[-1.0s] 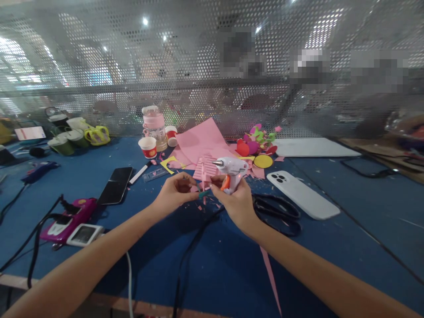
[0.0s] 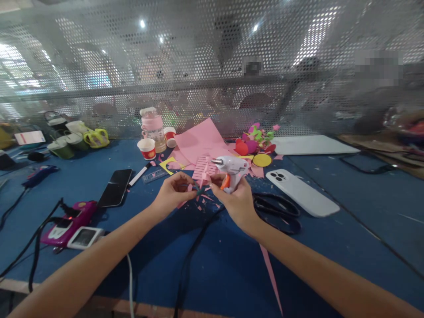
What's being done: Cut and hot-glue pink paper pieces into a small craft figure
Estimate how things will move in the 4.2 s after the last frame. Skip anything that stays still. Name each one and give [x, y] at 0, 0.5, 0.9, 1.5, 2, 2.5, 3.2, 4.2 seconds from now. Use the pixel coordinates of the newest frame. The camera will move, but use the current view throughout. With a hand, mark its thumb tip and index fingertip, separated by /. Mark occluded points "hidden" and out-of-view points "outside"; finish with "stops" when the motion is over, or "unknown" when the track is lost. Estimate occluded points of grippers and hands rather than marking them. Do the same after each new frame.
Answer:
white hot glue gun: [233, 168] [238, 164] [243, 171] [240, 174] [233, 166] [236, 168] [240, 177] [238, 177]
pink paper craft figure with trailing strip: [202, 180] [193, 173] [194, 172] [192, 172] [198, 178] [205, 181] [193, 175] [193, 174]
left hand: [200, 193]/[192, 185] [197, 189]/[189, 181] [195, 186]/[187, 179] [196, 186]/[183, 177] [199, 193]/[182, 179] [202, 199]/[192, 177] [198, 188]/[182, 174] [199, 188]/[185, 175]
right hand: [210, 182]/[215, 177] [223, 178]/[236, 173] [233, 181]/[245, 178] [232, 183]/[242, 176] [211, 185]/[217, 176] [211, 185]/[215, 184] [234, 183]/[244, 191] [233, 185]/[239, 180]

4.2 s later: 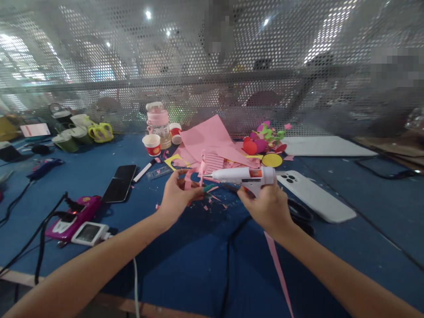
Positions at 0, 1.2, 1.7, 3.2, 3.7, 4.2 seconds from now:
white hot glue gun: [248, 177] [246, 178] [257, 161] [236, 159] [251, 162] [263, 170]
pink paper craft figure with trailing strip: [201, 172] [201, 171] [200, 171] [191, 169] [193, 169] [198, 176]
left hand: [208, 187]/[192, 172] [207, 187]/[193, 173] [205, 185]/[191, 172] [198, 180]/[182, 170] [200, 180]/[184, 170] [206, 188]/[195, 175]
right hand: [243, 185]/[249, 179] [244, 186]/[247, 180] [244, 173]/[260, 169] [237, 168]/[239, 164] [245, 169]/[255, 163] [203, 193]/[198, 194]

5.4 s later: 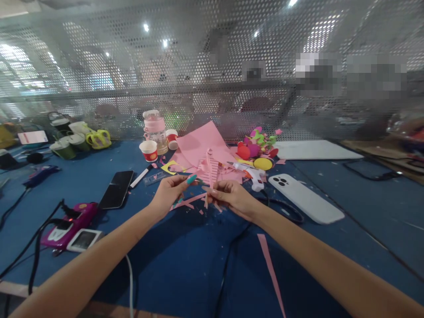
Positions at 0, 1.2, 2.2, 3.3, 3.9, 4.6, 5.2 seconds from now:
pink paper craft figure with trailing strip: [211, 178] [204, 184] [221, 169] [203, 194] stops
left hand: [195, 179]/[196, 180] [196, 194]/[197, 173] [195, 188]/[190, 184] [200, 202]/[200, 198] [200, 203]/[201, 201] [200, 205]/[204, 204] [200, 202]/[206, 198]
right hand: [208, 192]/[210, 198] [203, 201]/[210, 207] [222, 183]/[228, 198] [204, 210]/[211, 214] [202, 211]/[211, 215] [202, 212]/[213, 216] [200, 210]/[207, 214]

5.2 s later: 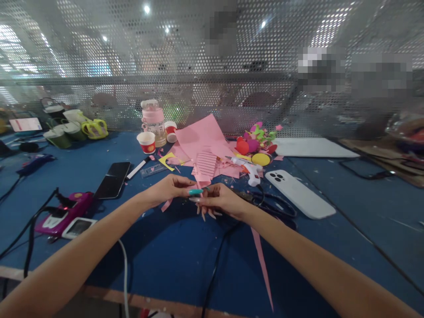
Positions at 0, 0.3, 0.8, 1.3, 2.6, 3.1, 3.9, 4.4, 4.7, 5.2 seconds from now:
pink paper craft figure with trailing strip: [198, 185] [197, 185] [193, 186] [196, 183] [197, 181] [195, 184] [187, 177] [198, 179] stops
left hand: [195, 195]/[201, 191] [195, 195]/[195, 187] [200, 185]/[197, 175] [193, 173]/[193, 171] [200, 183]/[189, 173] [197, 182]/[189, 174] [195, 182]/[185, 167] [202, 198]/[192, 172] [202, 199]/[191, 176] [203, 202]/[195, 178]
right hand: [195, 202]/[202, 206] [193, 204]/[200, 206] [189, 209]/[198, 210] [192, 198]/[199, 202] [190, 193]/[193, 196] [185, 197]/[187, 194] [205, 176]/[204, 185] [197, 184]/[205, 169] [197, 183]/[203, 171] [198, 185]/[198, 173]

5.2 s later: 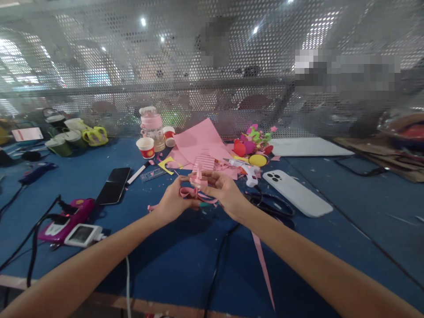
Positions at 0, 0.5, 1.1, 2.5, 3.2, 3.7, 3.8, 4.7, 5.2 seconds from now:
pink paper craft figure with trailing strip: [197, 183] [198, 184] [200, 188] [206, 185] [202, 182] [202, 183] [202, 183] [192, 179] [193, 177]
left hand: [202, 204]/[194, 181] [205, 205]/[198, 181] [205, 209]/[204, 187] [207, 208]/[202, 188] [208, 202]/[199, 189] [208, 203]/[199, 189] [209, 204]/[199, 190] [196, 191]/[185, 180] [198, 188]/[185, 176]
right hand: [196, 188]/[196, 176] [196, 190]/[198, 178] [194, 192]/[199, 184] [205, 172]/[203, 174] [211, 166]/[200, 175] [201, 174]/[201, 177] [201, 174]/[202, 179] [200, 183]/[203, 177] [207, 176]/[208, 179]

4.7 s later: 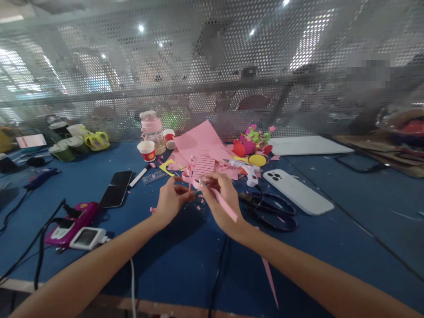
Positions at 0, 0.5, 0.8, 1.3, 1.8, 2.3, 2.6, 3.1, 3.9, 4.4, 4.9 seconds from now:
left hand: [198, 192]/[186, 182] [199, 189]/[186, 177] [200, 191]/[188, 179] [203, 199]/[190, 185] [204, 201]/[200, 194] [203, 201]/[202, 199] [206, 198]/[203, 200] [198, 185]/[193, 188] [199, 188]/[194, 188] [196, 182]/[194, 182] [193, 182]/[188, 179]
right hand: [201, 184]/[204, 178] [207, 178]/[209, 180] [201, 184]/[210, 190] [197, 187]/[208, 194] [196, 188]/[201, 187] [195, 190]/[200, 191] [196, 188]/[199, 192] [199, 184]/[204, 194] [204, 182]/[200, 190] [204, 182]/[192, 184] [203, 186]/[196, 188]

